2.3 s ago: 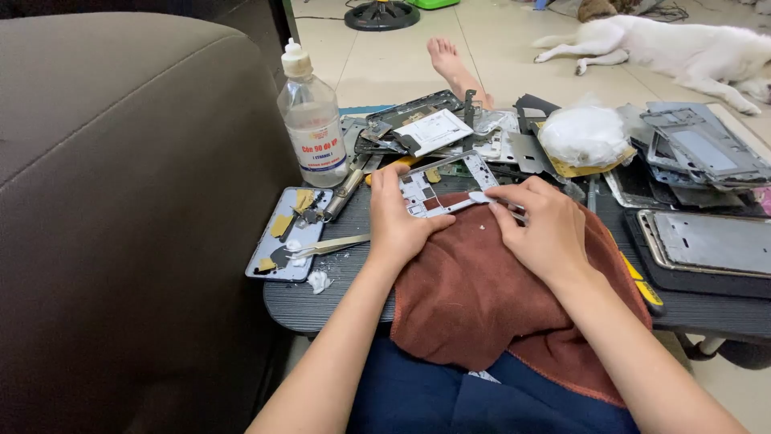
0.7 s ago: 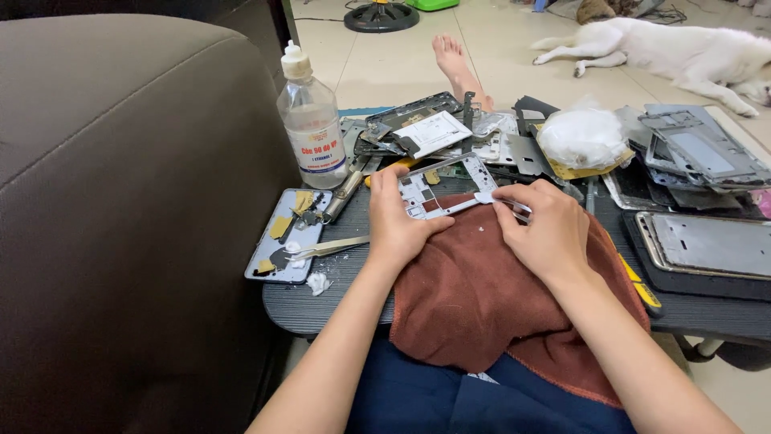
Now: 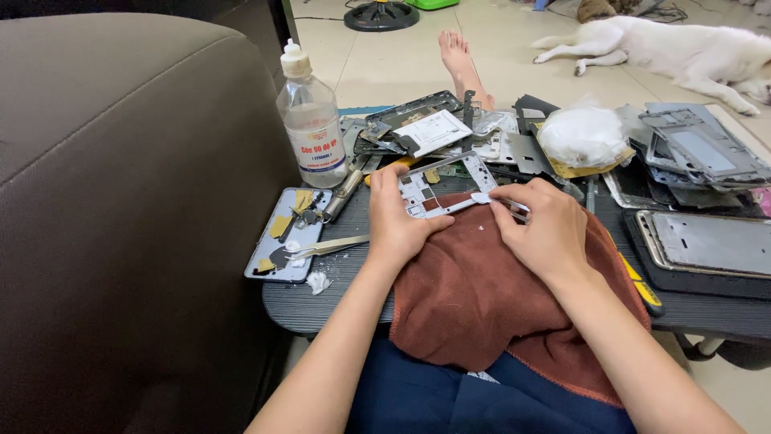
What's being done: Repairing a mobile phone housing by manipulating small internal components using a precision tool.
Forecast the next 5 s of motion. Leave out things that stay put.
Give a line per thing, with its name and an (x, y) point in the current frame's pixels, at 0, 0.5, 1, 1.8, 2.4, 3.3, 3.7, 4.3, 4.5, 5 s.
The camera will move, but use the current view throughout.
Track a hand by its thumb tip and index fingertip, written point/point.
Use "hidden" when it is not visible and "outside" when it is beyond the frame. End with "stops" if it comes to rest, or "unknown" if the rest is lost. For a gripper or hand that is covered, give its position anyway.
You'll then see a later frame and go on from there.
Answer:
metal precision tweezers: (511, 209) (492, 210) (469, 217) (464, 211) (463, 214) (464, 222) stops
small white cotton wad: (479, 198) (457, 204) (437, 211) (434, 209) (432, 213) (427, 222) (427, 225) (425, 228) (428, 227) (426, 234)
left hand: (451, 224)/(407, 172) (451, 223)/(408, 169) (445, 223)/(408, 168) (396, 187)/(408, 173) (398, 191)/(409, 176) stops
right hand: (500, 206)/(494, 197) (478, 213)/(472, 204) (455, 217)/(449, 208) (450, 211)/(453, 207) (447, 214)/(451, 211) (446, 222)/(446, 217) (445, 225)/(445, 220) (439, 227)/(441, 223) (440, 222)/(448, 221) (437, 229)/(444, 227)

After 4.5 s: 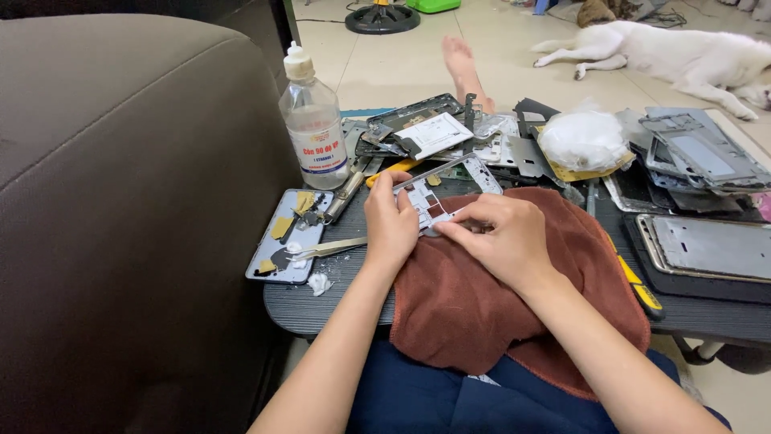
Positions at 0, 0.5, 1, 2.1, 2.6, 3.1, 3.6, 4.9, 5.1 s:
metal precision tweezers: (470, 225) (468, 229) (470, 225) (448, 183) (450, 191) (449, 192) (444, 202) (447, 200) (448, 198)
small white cotton wad: (430, 230) (427, 238) (429, 231) (416, 189) (418, 199) (419, 201) hidden (420, 212) (420, 208)
left hand: (401, 195)/(411, 181) (401, 196)/(411, 180) (402, 196)/(411, 180) (391, 171)/(411, 183) (398, 173)/(418, 185) (398, 174)/(418, 186) stops
right hand: (442, 226)/(450, 225) (439, 233)/(446, 230) (443, 227)/(452, 225) (419, 178)/(453, 192) (422, 190)/(457, 202) (421, 191)/(457, 204) (416, 199)/(452, 210) (422, 195)/(454, 208) (424, 192)/(456, 206)

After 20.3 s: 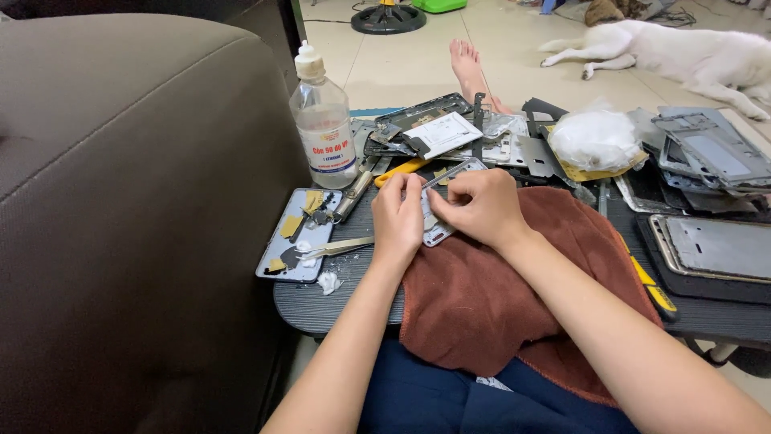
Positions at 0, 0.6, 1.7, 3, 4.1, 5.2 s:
left hand: (414, 178)/(426, 185) (415, 178)/(428, 186) (422, 178)/(423, 199) (430, 207)/(420, 170) (419, 259)/(396, 204) (427, 236)/(408, 203)

